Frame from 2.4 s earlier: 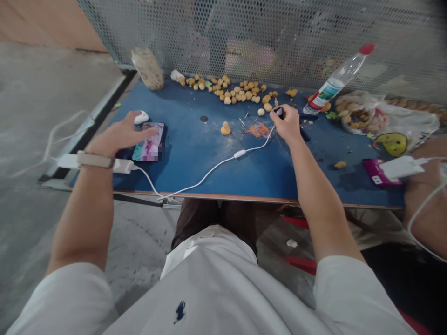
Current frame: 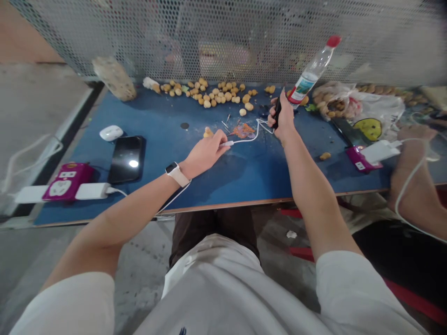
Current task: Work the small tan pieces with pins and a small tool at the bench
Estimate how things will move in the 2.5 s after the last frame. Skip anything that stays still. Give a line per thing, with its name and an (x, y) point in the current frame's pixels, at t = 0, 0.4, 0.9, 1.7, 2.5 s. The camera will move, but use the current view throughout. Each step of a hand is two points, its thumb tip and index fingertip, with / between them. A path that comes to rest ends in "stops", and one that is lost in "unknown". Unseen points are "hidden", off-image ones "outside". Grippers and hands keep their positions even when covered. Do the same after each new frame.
black pen-shaped electric tool: (277, 113) (277, 110) (326, 93) (284, 104) (266, 116)
white cable with inline switch: (227, 144) (228, 141) (212, 127) (237, 152) (234, 151)
left hand: (225, 146)/(224, 144) (229, 146)/(225, 141) (218, 114)/(215, 128) (243, 158)/(245, 155) (241, 157)/(239, 154)
right hand: (286, 78)/(273, 102) (277, 79)/(271, 100) (340, 76)/(320, 89) (288, 79)/(281, 92) (256, 89)/(257, 101)

